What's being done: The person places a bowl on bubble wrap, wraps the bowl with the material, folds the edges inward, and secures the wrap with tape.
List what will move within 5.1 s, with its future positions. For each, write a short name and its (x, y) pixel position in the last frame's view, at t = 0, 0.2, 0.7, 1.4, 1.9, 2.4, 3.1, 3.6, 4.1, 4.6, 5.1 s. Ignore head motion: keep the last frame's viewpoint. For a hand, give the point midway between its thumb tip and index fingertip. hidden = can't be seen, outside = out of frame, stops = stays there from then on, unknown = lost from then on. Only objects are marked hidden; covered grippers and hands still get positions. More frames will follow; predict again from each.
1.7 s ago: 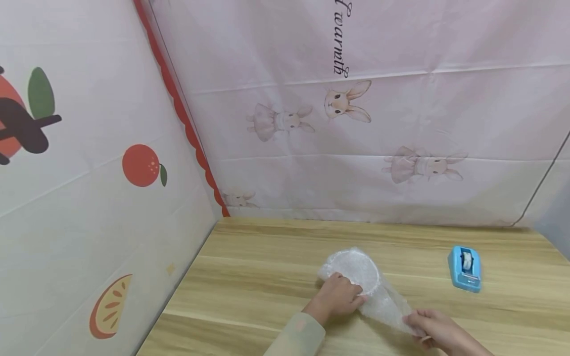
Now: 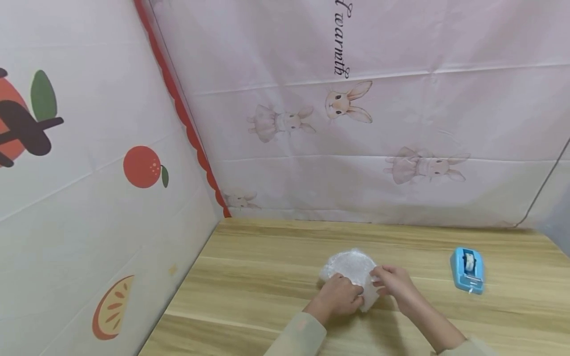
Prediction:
right hand: (367, 274) (363, 272) (358, 267) (359, 265) (360, 287) (358, 291) (355, 298) (359, 294) (388, 282) (387, 285) (394, 278)

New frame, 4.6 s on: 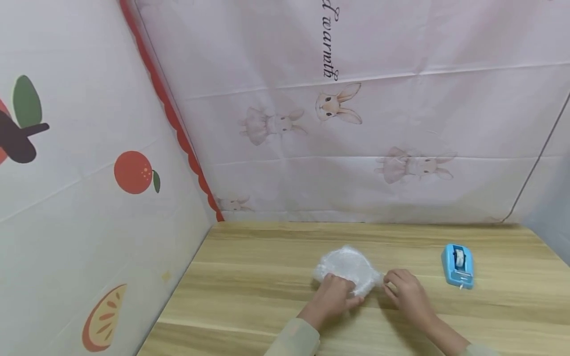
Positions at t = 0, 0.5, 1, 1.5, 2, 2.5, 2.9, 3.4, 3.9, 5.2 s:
right hand: (380, 284) (386, 277) (382, 268) (377, 267) (374, 268) (381, 260) (421, 257) (458, 272) (466, 283) (460, 280)

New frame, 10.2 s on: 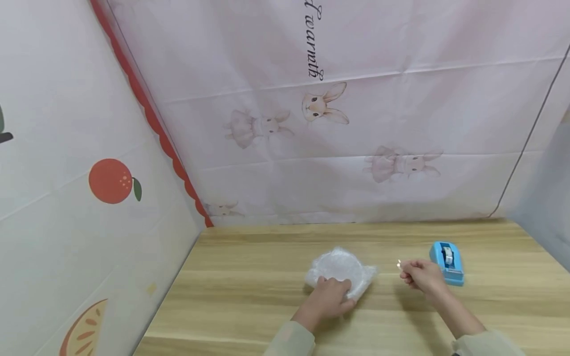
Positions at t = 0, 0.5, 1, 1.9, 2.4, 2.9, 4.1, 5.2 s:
piece of clear tape: (400, 265) (352, 260) (341, 271) (337, 282) (334, 282) hidden hidden hidden
right hand: (398, 267) (349, 261) (337, 272) (339, 278) (336, 275) (337, 271) (341, 273) unknown

